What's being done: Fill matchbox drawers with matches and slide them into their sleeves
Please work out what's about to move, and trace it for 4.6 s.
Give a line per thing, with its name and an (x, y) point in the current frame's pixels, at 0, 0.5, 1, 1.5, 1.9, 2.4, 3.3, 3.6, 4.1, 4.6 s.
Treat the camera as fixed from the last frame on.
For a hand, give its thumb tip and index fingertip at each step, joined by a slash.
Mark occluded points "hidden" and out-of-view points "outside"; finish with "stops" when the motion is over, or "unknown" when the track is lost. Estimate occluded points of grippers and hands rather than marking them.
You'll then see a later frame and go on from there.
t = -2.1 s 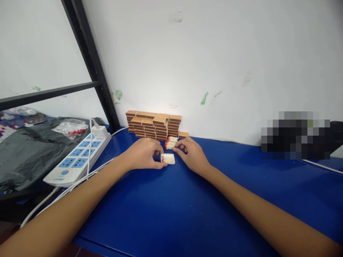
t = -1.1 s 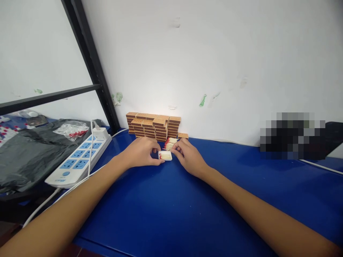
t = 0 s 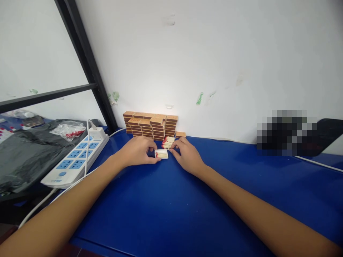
white matchbox drawer: (161, 154) (168, 163) (166, 162) (165, 160) (164, 159) (163, 156) (164, 152) stops
left hand: (160, 159)/(156, 154) (165, 170)/(161, 164) (163, 168)/(160, 162) (162, 166)/(159, 160) (161, 164)/(158, 159) (160, 163)/(157, 156) (161, 157)/(161, 150) stops

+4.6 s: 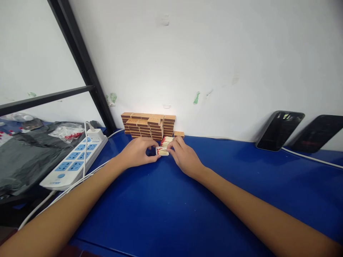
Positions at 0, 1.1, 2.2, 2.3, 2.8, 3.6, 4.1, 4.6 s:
white matchbox drawer: (162, 151) (163, 150) (155, 146) (155, 146) (156, 147) (162, 151) stops
left hand: (160, 156)/(159, 150) (160, 156)/(159, 149) (152, 150)/(150, 146) (152, 150)/(151, 146) (152, 151)/(152, 146) (161, 157)/(159, 151) stops

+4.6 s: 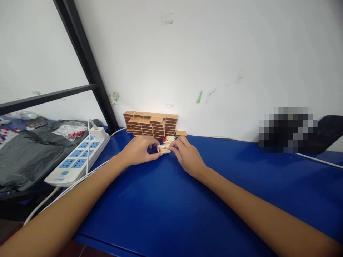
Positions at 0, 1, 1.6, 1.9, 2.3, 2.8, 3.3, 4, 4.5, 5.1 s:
white matchbox drawer: (164, 149) (165, 149) (160, 142) stops
red-tipped matchstick: hidden hidden hidden hidden hidden (167, 149) (167, 150) (167, 151) (166, 154) (167, 164)
left hand: (163, 155)/(160, 148) (164, 155)/(162, 148) (158, 147)/(156, 141) (158, 145)/(155, 139) (158, 146)/(155, 140) (158, 147)/(155, 141) stops
right hand: (171, 147)/(171, 148) (170, 148)/(170, 149) (172, 147)/(168, 144) (172, 149)/(167, 147) (172, 149)/(169, 146) (170, 150)/(170, 150) (172, 150)/(172, 151) (172, 150)/(172, 151) (169, 153)/(171, 153) (167, 156)/(170, 155)

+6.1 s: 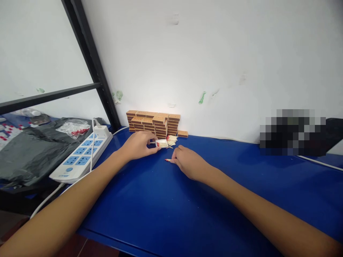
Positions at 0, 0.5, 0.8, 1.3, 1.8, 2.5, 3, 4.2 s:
white matchbox drawer: (162, 143) (169, 152) (166, 145) (162, 139) stops
left hand: (159, 149)/(157, 143) (168, 157)/(166, 151) (164, 150)/(162, 145) (160, 144)/(158, 139) stops
right hand: (172, 159)/(174, 161) (173, 150)/(173, 150) (178, 143)/(177, 144) (174, 150)/(169, 146) (173, 151)/(172, 150) (169, 154)/(171, 154) (172, 150)/(173, 152) (176, 149)/(176, 151)

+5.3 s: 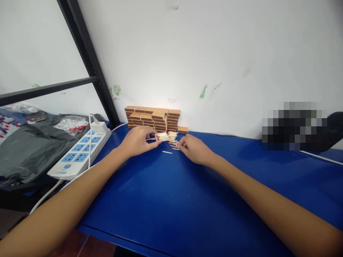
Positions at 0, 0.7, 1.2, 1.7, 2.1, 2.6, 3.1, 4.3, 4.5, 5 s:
white matchbox drawer: (162, 136) (162, 136) (162, 136) (162, 137) (163, 137) (162, 138) (163, 139) (167, 145) stops
left hand: (161, 141)/(157, 137) (161, 141)/(157, 137) (161, 142)/(157, 138) (161, 142)/(157, 138) (161, 142)/(158, 138) (161, 142)/(158, 138) (161, 144)/(158, 139) (165, 150)/(163, 143) stops
right hand: (179, 146)/(180, 149) (177, 143)/(179, 146) (181, 146)/(181, 149) (177, 150)/(181, 149) (175, 148)/(177, 150) (166, 153)/(169, 154) (171, 146)/(173, 147) (175, 142)/(175, 144) stops

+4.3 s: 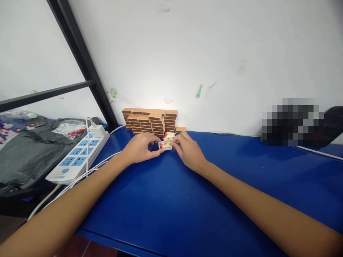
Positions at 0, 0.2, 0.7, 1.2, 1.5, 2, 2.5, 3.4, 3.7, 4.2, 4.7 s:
white matchbox drawer: (165, 146) (165, 146) (166, 146) (164, 146) (164, 146) (165, 146) (166, 145) (160, 138) stops
left hand: (163, 151)/(161, 143) (163, 151)/(161, 144) (164, 152)/(162, 145) (162, 150)/(161, 144) (162, 150)/(161, 145) (163, 151)/(161, 146) (164, 151)/(164, 145) (159, 142)/(157, 138) stops

